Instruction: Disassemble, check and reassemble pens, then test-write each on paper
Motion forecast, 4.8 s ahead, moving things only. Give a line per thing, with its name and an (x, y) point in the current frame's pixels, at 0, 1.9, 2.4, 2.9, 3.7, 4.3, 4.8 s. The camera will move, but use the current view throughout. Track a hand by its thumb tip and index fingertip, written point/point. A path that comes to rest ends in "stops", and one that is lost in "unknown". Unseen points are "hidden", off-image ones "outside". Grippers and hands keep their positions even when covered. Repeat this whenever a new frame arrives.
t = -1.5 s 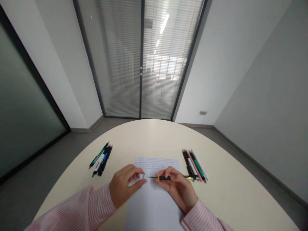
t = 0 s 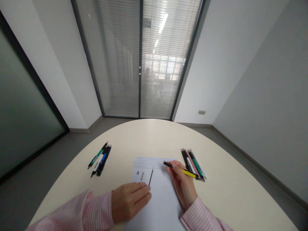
yellow and black pen: (182, 171) (159, 184) (159, 184) (159, 184) (162, 178) (163, 177) (159, 184)
thin ink refill: (150, 182) (149, 183) (149, 183) (149, 183) (149, 181) (149, 202) (129, 165)
left hand: (148, 200)/(151, 197) outside (144, 230)/outside outside/(148, 230) (149, 197)/(153, 198) (147, 213)/(151, 214) (123, 161)/(124, 159)

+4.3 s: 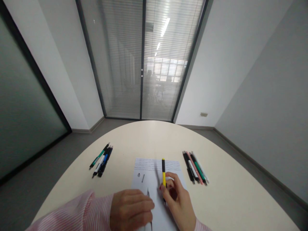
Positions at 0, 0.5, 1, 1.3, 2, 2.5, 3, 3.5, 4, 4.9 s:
yellow and black pen: (164, 180) (160, 187) (159, 187) (159, 188) (160, 186) (162, 185) (160, 186) stops
thin ink refill: (150, 205) (130, 167) (133, 169) (141, 175) hidden hidden hidden hidden hidden hidden
small pen spring: (143, 178) (143, 178) (143, 178) (143, 178) (143, 178) (142, 174) (142, 169) (144, 172) (144, 171) hidden
left hand: (147, 216)/(151, 218) (124, 162)/(125, 161) (130, 167)/(132, 167) (141, 179)/(143, 176) (140, 179)/(143, 169) (143, 181)/(146, 181) (138, 165)/(137, 163) (142, 171)/(141, 170) (140, 175)/(143, 166) (143, 175)/(143, 172)
right hand: (162, 185)/(163, 179) (161, 192)/(156, 187) (162, 192)/(155, 187) (161, 193)/(155, 187) (161, 190)/(157, 186) (162, 189)/(158, 185) (163, 192)/(157, 188) stops

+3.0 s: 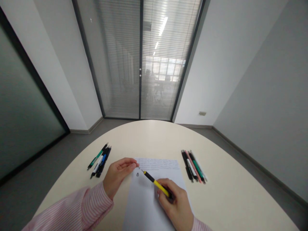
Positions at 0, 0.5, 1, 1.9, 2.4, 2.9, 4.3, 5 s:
left hand: (135, 164)/(135, 163) (140, 171)/(139, 169) (138, 175)/(141, 165) (141, 174)/(141, 172) (140, 175)/(140, 172) (140, 174)/(141, 172) (142, 179)/(142, 176) (142, 177)/(141, 173)
right hand: (161, 191)/(155, 187) (160, 192)/(154, 188) (161, 191)/(155, 187) (160, 191)/(154, 186) (160, 190)/(154, 184) (159, 189)/(154, 184) (158, 187)/(160, 186) (160, 182)/(160, 188)

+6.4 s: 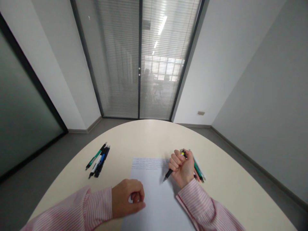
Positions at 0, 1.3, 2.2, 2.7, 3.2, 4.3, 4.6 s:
yellow and black pen: (175, 166) (172, 159) (170, 161) (170, 161) (170, 160) (187, 187) (185, 191)
silver tip cone of yellow pen: (164, 180) (158, 157) hidden hidden hidden (174, 209) (177, 217)
right hand: (183, 148)/(184, 161) (159, 155)/(161, 156) (157, 162)/(162, 168) (158, 163)/(163, 167) (159, 163)/(164, 168) (200, 163)/(188, 182) (192, 165)/(186, 185)

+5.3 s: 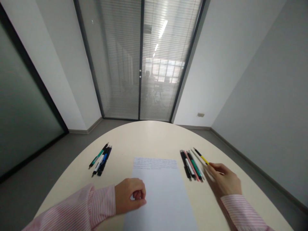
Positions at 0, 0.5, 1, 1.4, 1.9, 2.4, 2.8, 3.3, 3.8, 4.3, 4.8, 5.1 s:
yellow and black pen: (204, 160) (198, 163) stops
dark navy pen: (105, 161) (105, 161) (105, 161) (105, 161) (108, 158) (113, 162) (126, 163) (156, 174) (160, 175) (160, 176) (164, 182) (164, 183)
metal tip cone of navy pen: hidden hidden hidden hidden hidden hidden (132, 181) (139, 172) (143, 174) (143, 175) (145, 181) (144, 182)
left hand: (143, 202)/(142, 202) (143, 202)/(141, 202) (144, 202)/(141, 202) (140, 178)/(138, 180) (111, 150)/(111, 148) (115, 155)/(117, 151) (125, 155)/(125, 154) (147, 177)/(144, 172) (145, 176)/(143, 172) (146, 179)/(143, 175) (146, 184)/(145, 182) (144, 178)/(144, 191)
right hand: (209, 166)/(212, 166) (202, 168)/(202, 168) (161, 194)/(165, 203) (153, 205)/(157, 212) (153, 205)/(158, 213) (154, 205)/(158, 213) (154, 201)/(157, 209) (169, 176)/(168, 182) (166, 178)/(165, 173) (167, 179)/(166, 173) (166, 180)/(163, 180) (165, 182)/(163, 181)

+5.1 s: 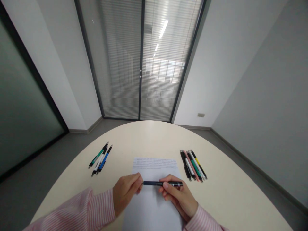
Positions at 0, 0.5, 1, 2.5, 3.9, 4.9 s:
dark navy pen: (162, 184) (162, 182) (163, 181) (175, 197) (176, 197) (178, 194)
metal tip cone of navy pen: (142, 183) (143, 181) (143, 181) (149, 199) (152, 206) hidden
left hand: (142, 179)/(142, 192) (143, 184)/(144, 178) (142, 180)/(142, 187) (149, 202)/(148, 200) (153, 207)/(151, 208) (136, 177)/(141, 180)
right hand: (163, 183)/(161, 182) (164, 180)/(162, 180) (164, 180)/(162, 180) (162, 202)/(159, 196) (154, 213)/(157, 204) (157, 203)/(160, 199)

